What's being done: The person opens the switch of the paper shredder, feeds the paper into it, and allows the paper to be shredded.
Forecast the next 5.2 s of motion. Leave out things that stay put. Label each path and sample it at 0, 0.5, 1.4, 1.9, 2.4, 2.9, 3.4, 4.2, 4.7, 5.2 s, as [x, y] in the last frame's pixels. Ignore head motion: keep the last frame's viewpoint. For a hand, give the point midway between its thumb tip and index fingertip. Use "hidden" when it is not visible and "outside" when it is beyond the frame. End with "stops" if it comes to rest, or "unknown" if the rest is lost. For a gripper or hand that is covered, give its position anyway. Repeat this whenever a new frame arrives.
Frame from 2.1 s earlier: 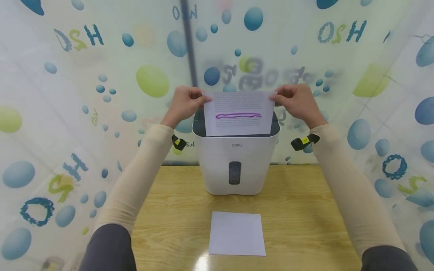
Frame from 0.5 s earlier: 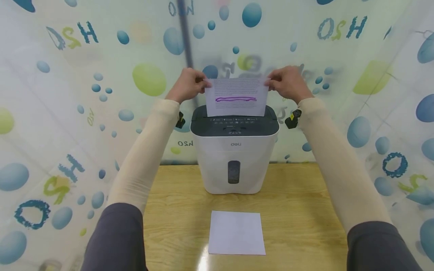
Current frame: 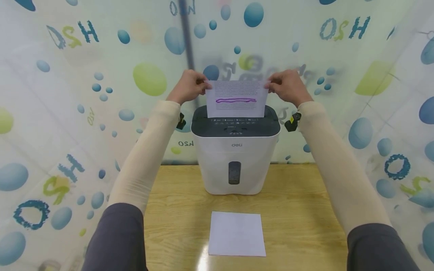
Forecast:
printed paper sheet with purple marking: [236, 99] [236, 100] [236, 105] [236, 109] [236, 111] [236, 113] hidden hidden hidden hidden
left hand: [206, 87] [206, 88] [207, 94] [207, 100] [208, 105] [213, 107] [210, 99] [196, 117] [191, 135] [190, 157]
right hand: [262, 85] [262, 85] [261, 93] [260, 99] [260, 104] [253, 105] [250, 102] [269, 117] [278, 134] [281, 155]

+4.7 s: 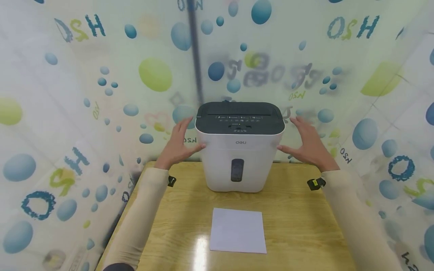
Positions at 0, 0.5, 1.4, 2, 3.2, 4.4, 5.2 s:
left hand: [195, 131] [193, 153] [204, 185] [218, 208] [225, 227] [225, 225] [215, 214]
right hand: [282, 133] [284, 153] [266, 188] [253, 208] [246, 227] [251, 215] [260, 213]

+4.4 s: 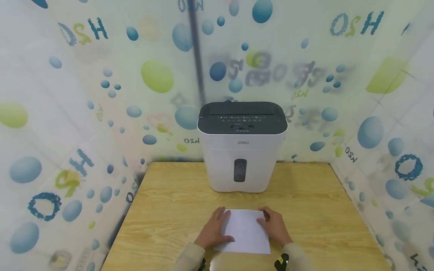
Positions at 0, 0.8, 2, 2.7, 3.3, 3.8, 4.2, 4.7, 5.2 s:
blank white paper sheet: [243, 230] [245, 227] [246, 206] [244, 189] [244, 180] [244, 171] [245, 163] [247, 152] [246, 139]
left hand: [228, 225] [218, 214] [216, 196] [214, 179] [213, 170] [211, 162] [213, 153] [213, 142] [210, 128]
right hand: [254, 215] [263, 213] [265, 194] [264, 178] [265, 169] [265, 160] [268, 153] [272, 141] [273, 126]

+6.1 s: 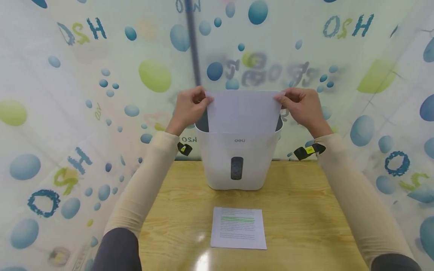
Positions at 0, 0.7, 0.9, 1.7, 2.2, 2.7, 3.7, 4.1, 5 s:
blank white paper sheet: [243, 111] [243, 95] [242, 93] [241, 93] [240, 95] [240, 98] [239, 104] [239, 106] hidden
left hand: [206, 100] [208, 83] [208, 81] [210, 82] [211, 84] [210, 89] [209, 99] [211, 102] [214, 91]
right hand: [272, 98] [271, 82] [268, 80] [264, 81] [263, 83] [263, 88] [261, 96] [259, 100] [259, 95]

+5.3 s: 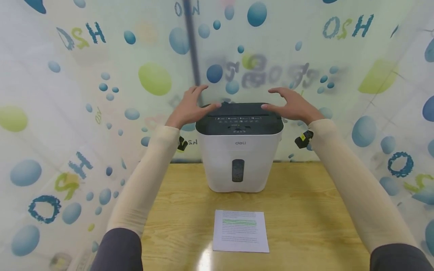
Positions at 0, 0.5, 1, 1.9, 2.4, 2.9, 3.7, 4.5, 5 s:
left hand: [209, 95] [202, 110] [195, 129] [195, 162] [205, 186] [216, 205] [226, 227] stops
right hand: [262, 98] [274, 108] [283, 126] [279, 162] [268, 182] [257, 202] [248, 223] [248, 225] [248, 227]

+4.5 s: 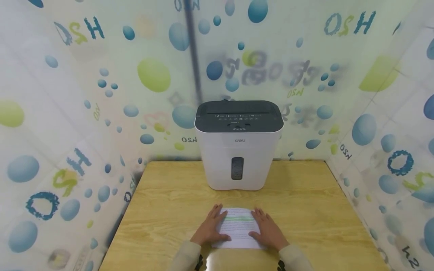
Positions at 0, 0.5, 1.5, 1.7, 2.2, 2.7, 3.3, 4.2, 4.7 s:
printed paper sheet with green highlighting: [239, 227] [239, 227] [240, 227] [241, 227] [241, 226] [240, 225] [240, 216] [243, 184] [244, 166]
left hand: [225, 225] [226, 225] [223, 221] [219, 215] [216, 212] [215, 211] [213, 201] [212, 171] [211, 153]
right hand: [247, 223] [247, 225] [254, 212] [256, 211] [259, 211] [259, 212] [261, 202] [266, 170] [268, 151]

